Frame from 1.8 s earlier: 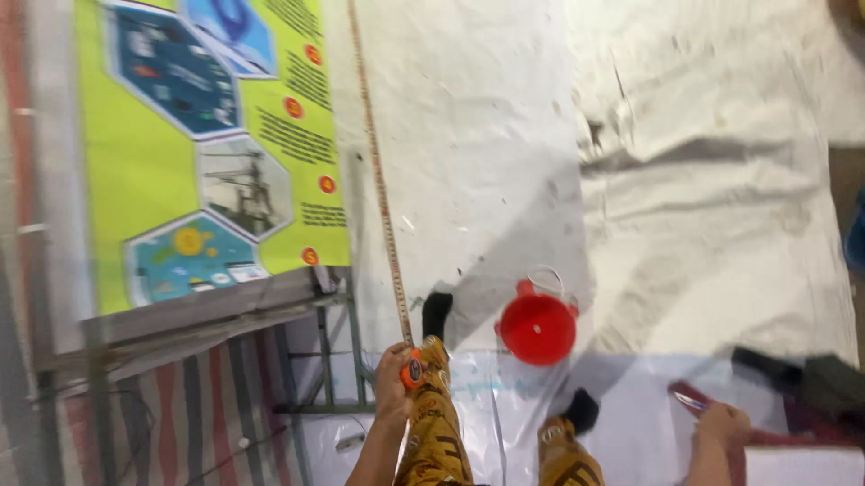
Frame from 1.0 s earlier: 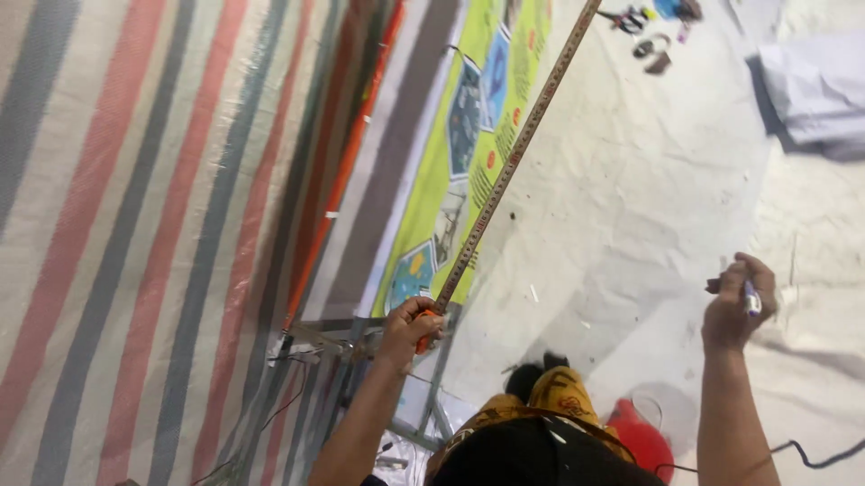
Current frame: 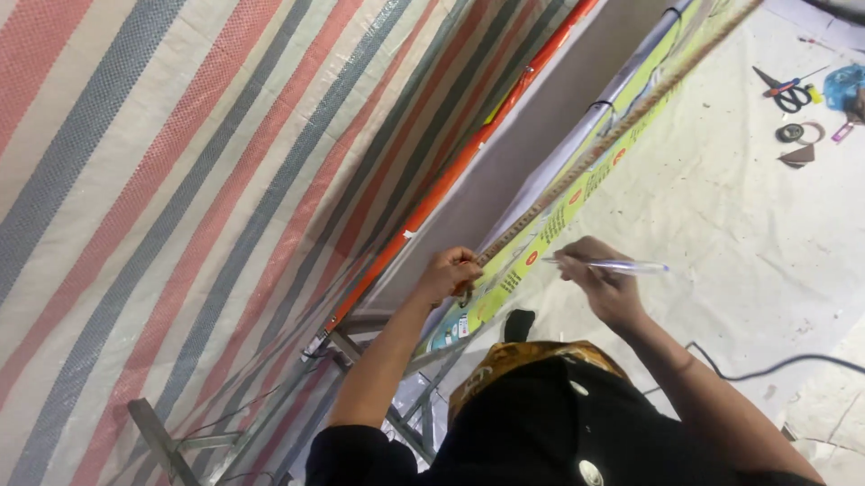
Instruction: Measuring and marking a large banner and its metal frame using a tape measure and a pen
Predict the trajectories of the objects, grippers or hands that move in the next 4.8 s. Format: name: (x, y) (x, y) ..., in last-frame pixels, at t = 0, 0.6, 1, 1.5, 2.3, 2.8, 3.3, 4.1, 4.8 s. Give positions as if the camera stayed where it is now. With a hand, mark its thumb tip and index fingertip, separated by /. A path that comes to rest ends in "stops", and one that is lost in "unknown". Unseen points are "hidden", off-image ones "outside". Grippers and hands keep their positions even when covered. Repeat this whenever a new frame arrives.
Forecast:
orange tape measure: (464, 277) (463, 254) stops
blue and white pen: (608, 266) (527, 226) (518, 215) (522, 193) (536, 197) (522, 228) (515, 237) (514, 236) (577, 198)
right hand: (560, 260)/(557, 257) (497, 235)/(500, 231) (493, 224)/(493, 220) (505, 207)/(504, 202) (512, 206)/(505, 213) (501, 229)/(494, 229) (490, 238)/(492, 234) (492, 240)/(492, 237) (552, 202)/(548, 209)

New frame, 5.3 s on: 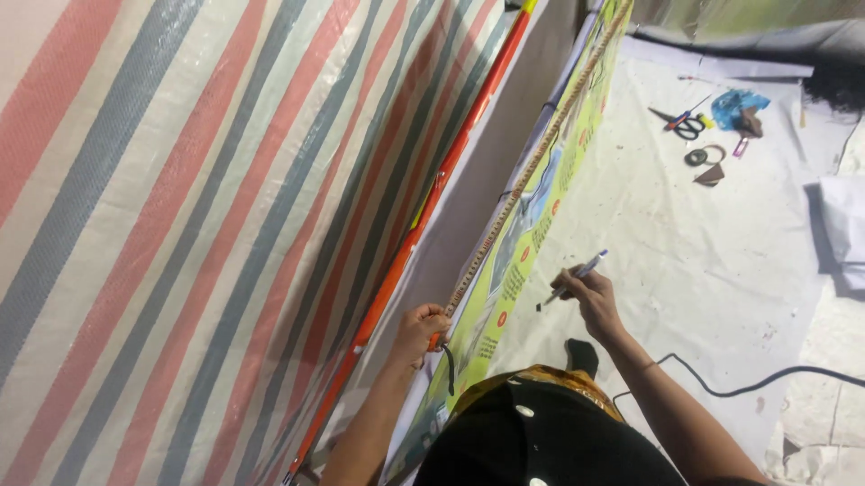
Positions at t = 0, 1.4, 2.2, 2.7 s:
orange tape measure: (435, 333) (502, 217) (496, 235) (501, 236)
blue and white pen: (577, 275) (701, 257) (699, 253) (718, 232)
left hand: (450, 320)/(447, 316) (512, 194)/(510, 200) (510, 212)/(505, 217) (510, 212)/(509, 215)
right hand: (562, 270)/(560, 281) (687, 251)/(681, 261) (684, 248)/(680, 257) (698, 223)/(692, 232)

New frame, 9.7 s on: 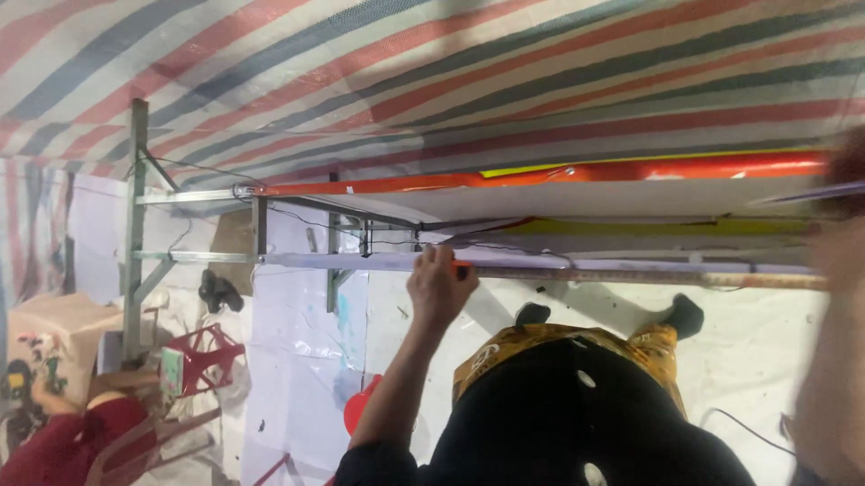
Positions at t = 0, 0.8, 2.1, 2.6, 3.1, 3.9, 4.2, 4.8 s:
blue and white pen: (811, 194) (541, 260) (516, 269) (522, 264) (518, 263) (527, 255) (522, 258) outside
right hand: (842, 164)/(784, 161) (508, 247)/(512, 258) (478, 264)/(491, 269) (483, 259)/(494, 266) (487, 259)/(494, 266) (493, 253)/(503, 258) (485, 255)/(496, 263) outside

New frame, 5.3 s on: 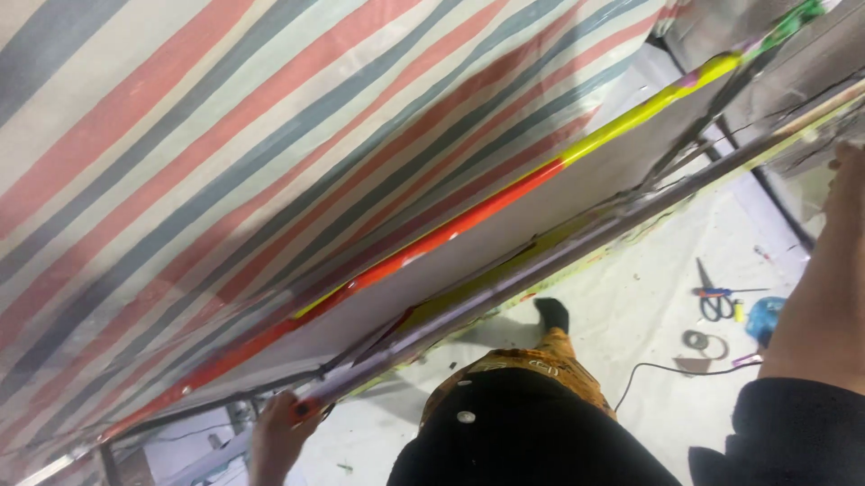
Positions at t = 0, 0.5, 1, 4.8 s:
orange tape measure: (304, 409) (314, 413) (325, 401) (293, 346)
blue and white pen: (763, 125) outside outside (500, 191)
left hand: (319, 414)/(301, 411) (309, 427)/(290, 420) (313, 415)/(305, 405) (302, 344)/(281, 344)
right hand: (837, 134)/(828, 160) (861, 119)/(863, 125) outside (486, 169)/(472, 179)

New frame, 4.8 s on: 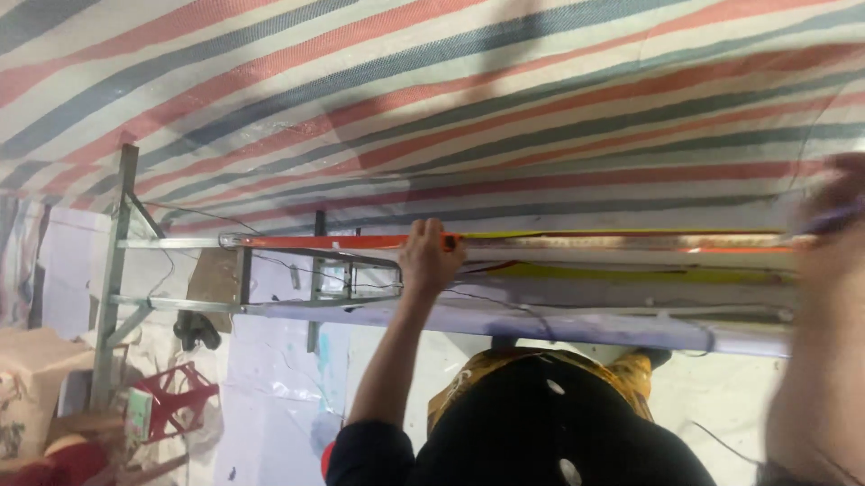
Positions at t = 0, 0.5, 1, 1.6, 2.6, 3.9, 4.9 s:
blue and white pen: (838, 213) (525, 234) (520, 240) (508, 244) (510, 243) (516, 236) (832, 266)
left hand: (459, 245)/(441, 234) (460, 258)/(443, 241) (459, 265)/(446, 245) (454, 266)/(448, 243) (456, 264)/(447, 243) stops
right hand: (843, 177)/(801, 179) (489, 234)/(498, 235) (485, 236)/(493, 246) (476, 242)/(487, 244) (478, 240)/(487, 243) (487, 235)/(492, 236) (785, 250)/(798, 260)

